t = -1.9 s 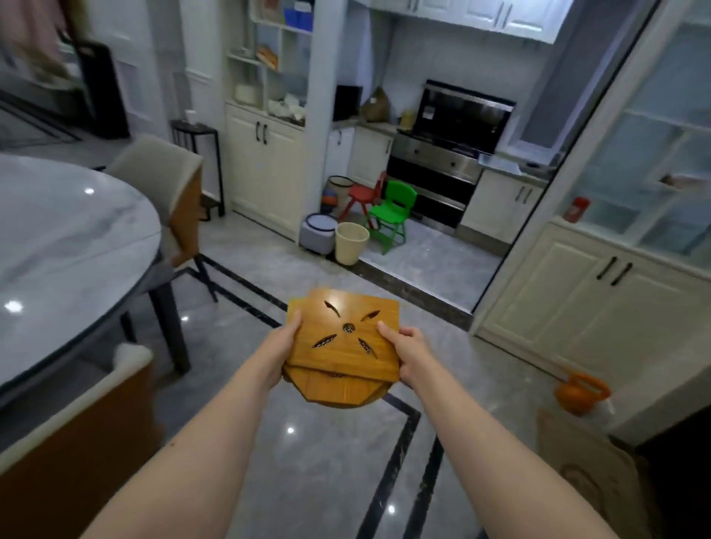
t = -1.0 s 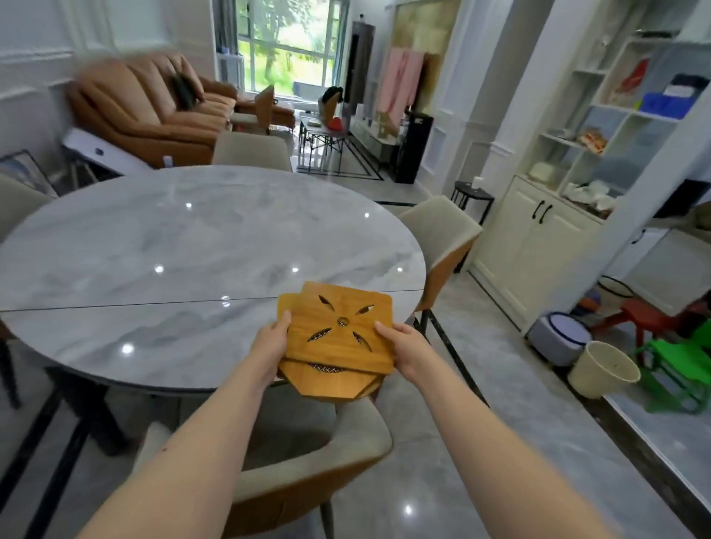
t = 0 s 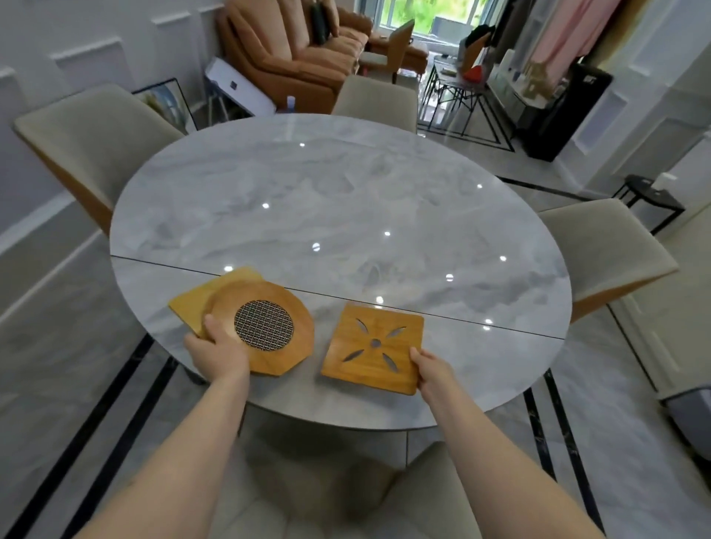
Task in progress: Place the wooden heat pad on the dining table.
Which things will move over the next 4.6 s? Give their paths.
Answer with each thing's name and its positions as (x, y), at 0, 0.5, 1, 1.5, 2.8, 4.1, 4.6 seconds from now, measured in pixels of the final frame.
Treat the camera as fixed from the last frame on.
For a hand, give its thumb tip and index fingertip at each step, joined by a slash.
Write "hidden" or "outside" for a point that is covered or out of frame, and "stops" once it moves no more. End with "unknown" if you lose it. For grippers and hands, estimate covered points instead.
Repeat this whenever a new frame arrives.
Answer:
square wooden heat pad with petal cutouts: (375, 346) (341, 350) (337, 351) (337, 349) (332, 345) stops
octagonal wooden heat pad with mesh center: (264, 326) (279, 318) (270, 314) (270, 316) (490, 393) outside (652, 250)
round wooden smiley-face heat pad: (218, 306) (242, 293) (235, 289) (234, 290) (456, 345) (670, 300) (618, 243)
square yellow wooden heat pad with mesh center: (198, 302) (223, 289) (213, 289) (213, 290) (443, 328) (663, 278) (607, 227)
left hand: (204, 318)/(206, 326) (225, 301)/(234, 312) (218, 300)/(224, 309) (217, 301)/(223, 310) (446, 340)/(442, 352) (666, 286)/(648, 293) (614, 236)/(604, 245)
right hand: (407, 353)/(409, 353) (365, 352)/(370, 353) (368, 348)/(375, 356) (369, 345)/(376, 354) (530, 406)/(531, 420) outside (676, 253)/(663, 257)

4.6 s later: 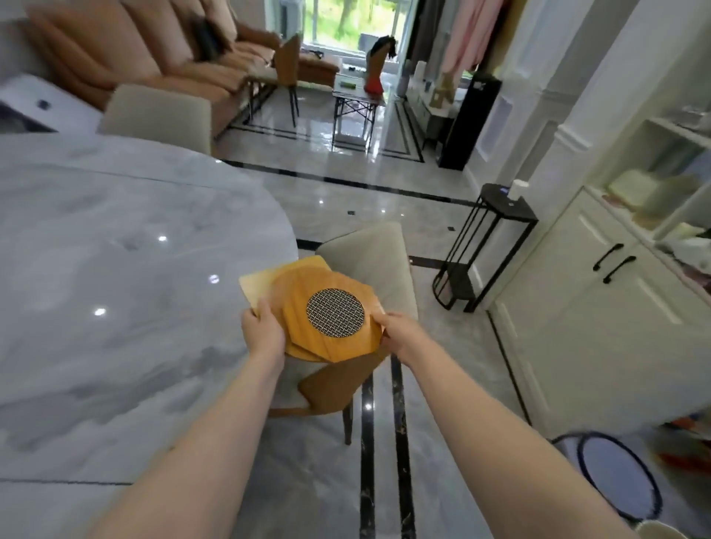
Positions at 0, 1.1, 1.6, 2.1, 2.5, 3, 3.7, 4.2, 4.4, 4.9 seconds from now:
octagonal wooden heat pad with mesh center: (334, 313) (256, 246) (242, 275) (226, 282) (226, 281) (226, 280) (231, 271) stops
round wooden smiley-face heat pad: (282, 307) (211, 296) (224, 311) (210, 312) (208, 309) (209, 310) (235, 275) (283, 223) (304, 204) (349, 159)
square yellow wooden heat pad with mesh center: (259, 284) (156, 318) (183, 345) (166, 345) (162, 342) (162, 342) (182, 300) (239, 228) (264, 204) (322, 158)
left hand: (259, 300)/(266, 310) (172, 319)/(170, 333) (203, 342)/(198, 352) (183, 345)/(191, 346) (181, 340)/(187, 344) (181, 339)/(183, 347) (198, 300)/(203, 308) (252, 231)/(250, 240) (277, 208)/(271, 219) (331, 156)/(324, 168)
right hand: (372, 314)/(372, 317) (282, 228)/(280, 232) (260, 251)/(260, 255) (242, 257)/(244, 260) (241, 255)/(244, 257) (240, 255)/(246, 254) (245, 241)/(250, 246) (302, 204)/(302, 207) (322, 187)/(320, 192) (362, 148)/(359, 153)

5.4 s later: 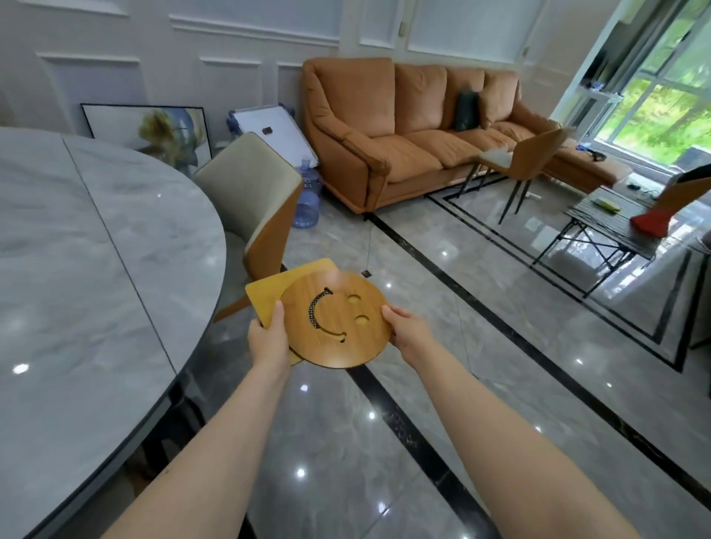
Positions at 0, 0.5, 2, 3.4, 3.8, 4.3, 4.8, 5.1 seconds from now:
round wooden smiley-face heat pad: (337, 318) (337, 243) (234, 122) (122, 223) (128, 242) (149, 255) (152, 254) (154, 247)
square yellow wooden heat pad with mesh center: (270, 293) (297, 202) (214, 95) (156, 176) (171, 217) stops
left hand: (279, 300)/(277, 310) (304, 205)/(302, 214) (226, 94)/(219, 103) (160, 174)/(153, 181) (182, 214)/(181, 230) (180, 218)/(179, 232) (177, 218)/(176, 231) (176, 216)/(175, 228)
right hand: (382, 309)/(380, 307) (371, 209)/(366, 211) (259, 98)/(257, 101) (146, 151)/(138, 160) (143, 176)/(136, 184) (150, 192)/(147, 196) (151, 190)/(146, 190) (179, 201)/(141, 198)

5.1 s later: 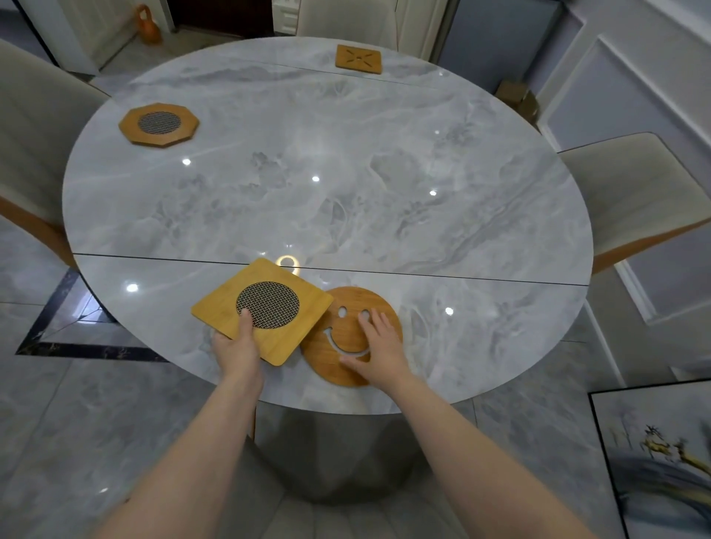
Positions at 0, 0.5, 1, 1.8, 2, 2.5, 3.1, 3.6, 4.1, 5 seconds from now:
round wooden smiley-face heat pad: (351, 336) (351, 333) (351, 328) (324, 315) (324, 315) (324, 315) hidden hidden hidden hidden
square yellow wooden heat pad with mesh center: (267, 306) (270, 307) (273, 308) (389, 321) (477, 338) (686, 391) outside (655, 206) (569, 173) (536, 179)
left hand: (247, 308)/(239, 306) (251, 310)/(241, 305) (254, 311)/(244, 308) (368, 316)/(360, 309) (456, 332)/(445, 321) (650, 373)/(639, 371) (667, 300)/(666, 302) (608, 201)/(609, 200) (545, 182)/(534, 182) (524, 198)/(509, 196)
right hand: (340, 354)/(363, 309) (336, 358)/(361, 307) (336, 353)/(361, 304) (446, 347)/(442, 340) (528, 374)/(520, 368) outside outside (698, 221)/(686, 219) (600, 186)/(591, 176) (563, 186)/(553, 178)

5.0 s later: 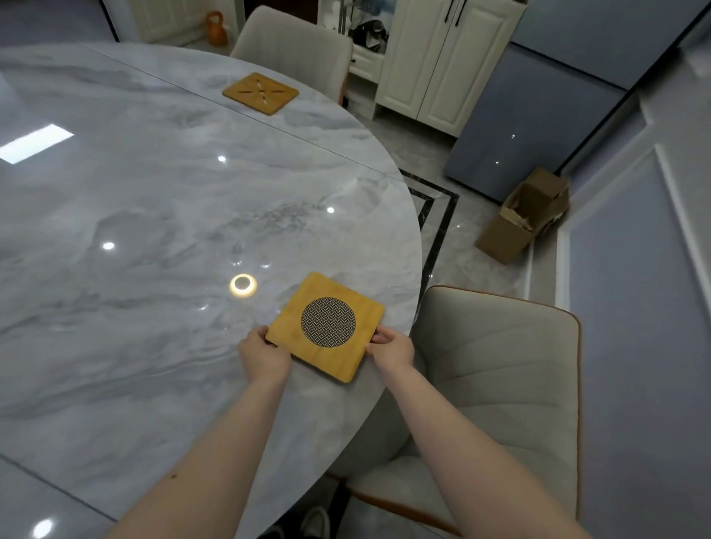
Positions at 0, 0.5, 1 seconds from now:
left hand: (277, 346)/(270, 332) (303, 348)/(279, 329) (359, 361)/(315, 345)
right hand: (366, 349)/(369, 329) (381, 335)/(375, 325) (378, 338)/(365, 309)

